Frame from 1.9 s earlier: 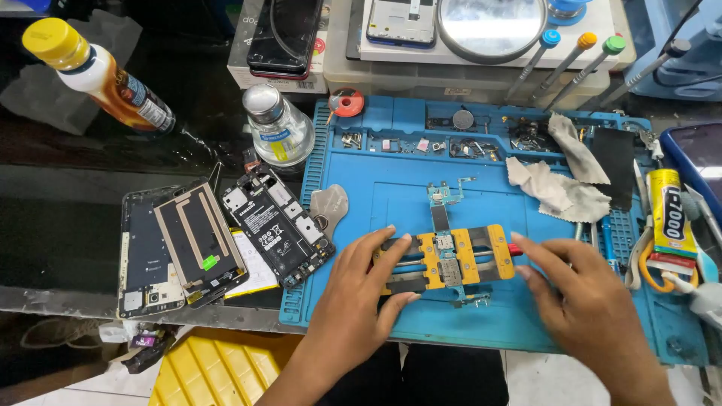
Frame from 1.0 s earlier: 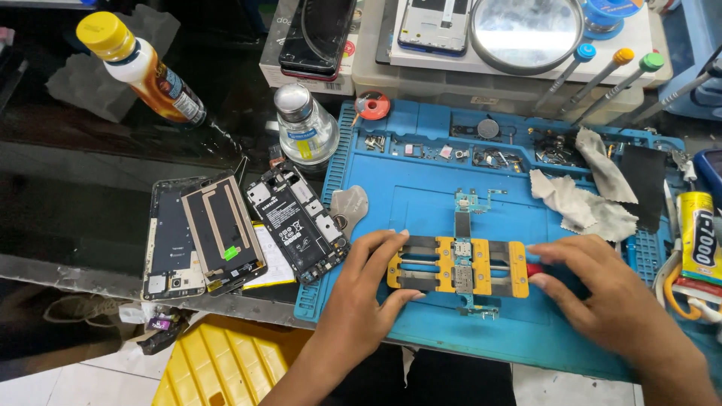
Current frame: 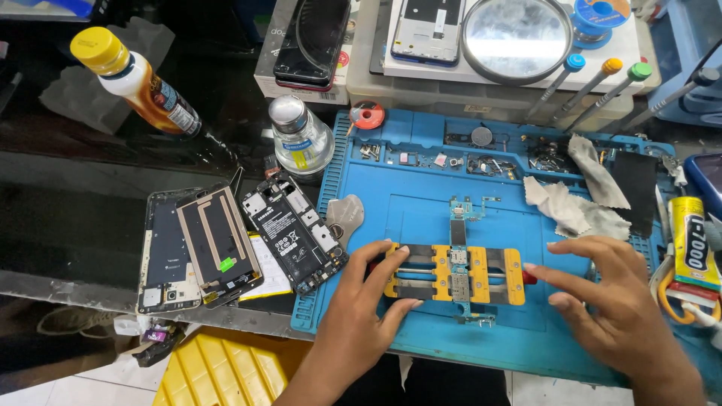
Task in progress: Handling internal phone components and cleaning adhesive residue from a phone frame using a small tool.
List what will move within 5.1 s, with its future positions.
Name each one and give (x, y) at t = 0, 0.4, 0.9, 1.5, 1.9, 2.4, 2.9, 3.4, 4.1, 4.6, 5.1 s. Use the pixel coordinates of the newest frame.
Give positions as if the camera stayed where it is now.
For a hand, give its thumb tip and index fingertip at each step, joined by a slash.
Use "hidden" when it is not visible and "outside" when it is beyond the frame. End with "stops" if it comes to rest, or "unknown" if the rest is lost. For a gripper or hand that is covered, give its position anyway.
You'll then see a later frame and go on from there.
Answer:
yellow circuit board holder clamp: (457, 274) (457, 273) (457, 273) (457, 273) (456, 274) (462, 250) (447, 135) (461, 140) stops
narrow blue phone motherboard: (458, 256) (458, 256) (459, 254) (426, 238) (421, 249) (370, 234) (375, 231) (401, 239) (475, 276) (471, 289) (465, 323)
left hand: (416, 301)/(406, 249) (451, 324)/(442, 276) (461, 311)/(471, 298) (395, 289)/(411, 280) (370, 288)/(383, 287) (322, 287)/(317, 280) (323, 286)/(321, 281) (379, 309)/(378, 309) (421, 324)/(423, 302) (413, 324)/(414, 304) (384, 329)/(396, 328)
right hand: (555, 298)/(534, 268) (539, 279)/(536, 239) (512, 256)/(508, 223) (533, 294)/(526, 265) (521, 305)/(518, 241) (485, 288)/(472, 229) (475, 171)/(467, 131) (529, 155)/(485, 146) (582, 263)/(571, 231) (581, 300)/(585, 260) (557, 305)/(551, 312)

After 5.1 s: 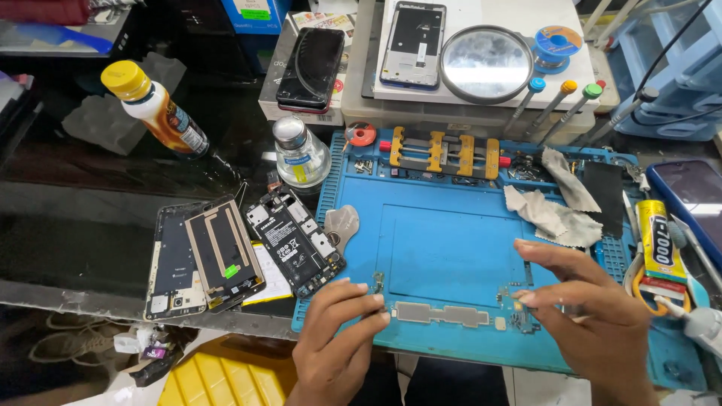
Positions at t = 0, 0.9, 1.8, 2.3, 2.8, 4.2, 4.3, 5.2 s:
narrow blue phone motherboard: (451, 315) (509, 267) (505, 269) (495, 265) (508, 272) (491, 250) stops
Samsung phone frame with battery: (293, 240) (293, 240) (286, 225) (282, 228) (254, 239) (442, 254) (442, 254) (441, 268)
left hand: (377, 318)/(387, 316) (430, 320)/(422, 296) (320, 225)/(252, 198) (304, 236)/(273, 204) (215, 247)/(213, 199) (432, 251)/(422, 255) (431, 250)/(418, 260) (431, 260)/(418, 269)
right hand: (532, 294)/(526, 299) (512, 284)/(503, 262) (510, 287)/(509, 266) (498, 280)/(505, 247) (508, 288)/(519, 252) (456, 273)/(446, 255) (454, 278)/(446, 254) (452, 288)/(452, 270)

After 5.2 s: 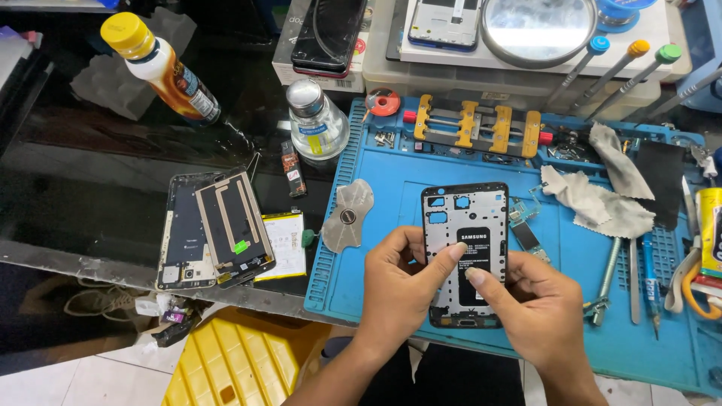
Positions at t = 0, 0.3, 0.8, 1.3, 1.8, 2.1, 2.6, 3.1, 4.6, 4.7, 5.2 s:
narrow blue phone motherboard: (531, 245) (531, 245) (561, 233) stops
Samsung phone frame with battery: (466, 255) (418, 243) (418, 259) (435, 258) (437, 266) (436, 267) (435, 266) (433, 267) (436, 282) stops
green-handled precision knife: (609, 274) (609, 274) (609, 274) (609, 274) (609, 274) (609, 274) (609, 274) (627, 283) (561, 324) (542, 319) (509, 281)
left hand: (457, 247)/(440, 256) (405, 234)/(395, 242) (404, 243)/(405, 238) (420, 245)/(420, 238) (437, 247)/(438, 234) (435, 249)/(434, 232) (435, 250)/(432, 233) (433, 250)/(432, 236) (454, 317)/(437, 235) (452, 318)/(440, 236) (452, 324)/(438, 239)
right hand: (477, 277)/(478, 257) (523, 271)/(544, 238) (564, 247)/(579, 215) (562, 249)/(579, 217) outside (649, 299)/(649, 272) (628, 312)/(645, 273) (628, 320)/(655, 282) (530, 316)/(539, 301) (520, 317)/(527, 302) (493, 296)/(503, 283)

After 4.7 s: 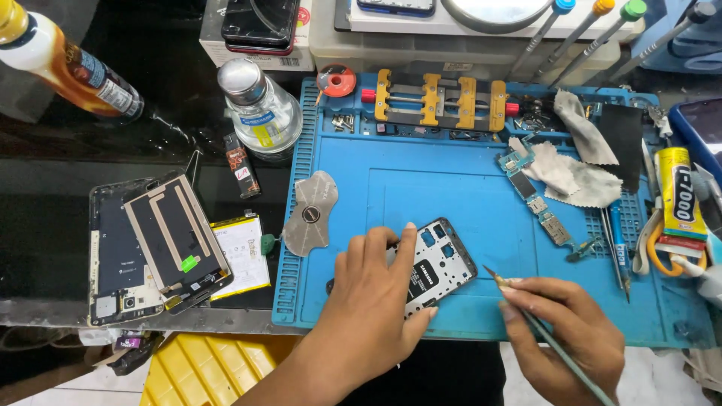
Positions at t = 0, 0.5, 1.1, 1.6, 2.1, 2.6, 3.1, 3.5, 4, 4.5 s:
green-handled precision knife: (549, 339) (515, 313) (502, 310) (499, 311) (497, 311) (496, 311) (496, 310) (495, 308) (496, 306) (497, 318)
right hand: (504, 304)/(510, 288) (475, 286)/(484, 272) (467, 284)/(474, 278) (465, 282)/(475, 280) (464, 284)/(472, 280) (464, 284)/(473, 284) (463, 284)/(472, 274) (460, 282)/(470, 272) (461, 286)/(472, 270) (467, 292)/(473, 278)

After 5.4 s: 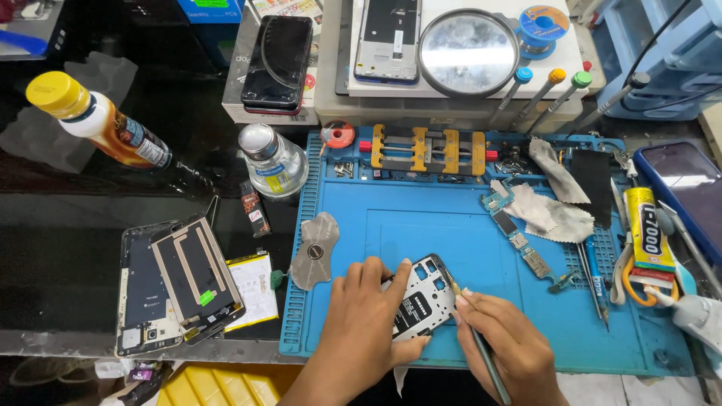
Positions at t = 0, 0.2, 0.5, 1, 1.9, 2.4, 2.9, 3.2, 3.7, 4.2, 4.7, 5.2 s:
right hand: (455, 322)/(459, 310) (453, 322)/(459, 308) (454, 323)/(462, 313) (456, 324)/(462, 310) (458, 326)/(465, 319) (460, 324)/(465, 315) (463, 322)/(466, 315) (463, 325)/(469, 318) (463, 322)/(471, 317) (464, 324)/(471, 319) (467, 325)/(474, 321) (465, 324)/(475, 326)

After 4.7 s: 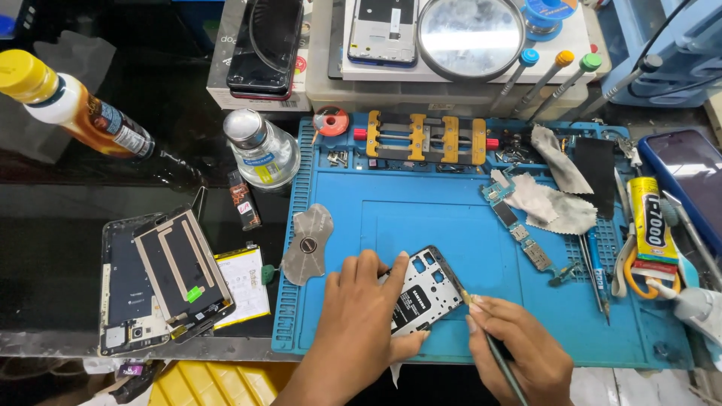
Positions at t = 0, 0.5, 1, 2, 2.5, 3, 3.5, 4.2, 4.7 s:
green-handled precision knife: (492, 342) (491, 341) (493, 342) (493, 345) (493, 346) (492, 347) (491, 348) (480, 324) (483, 320)
right hand: (466, 321)/(474, 318) (464, 320)/(475, 322) (466, 322)/(477, 326) (468, 325)/(478, 329) (469, 326)/(478, 329) (470, 327)/(478, 333) (466, 331)/(473, 327) (458, 313)/(455, 289) (461, 310)/(458, 290)

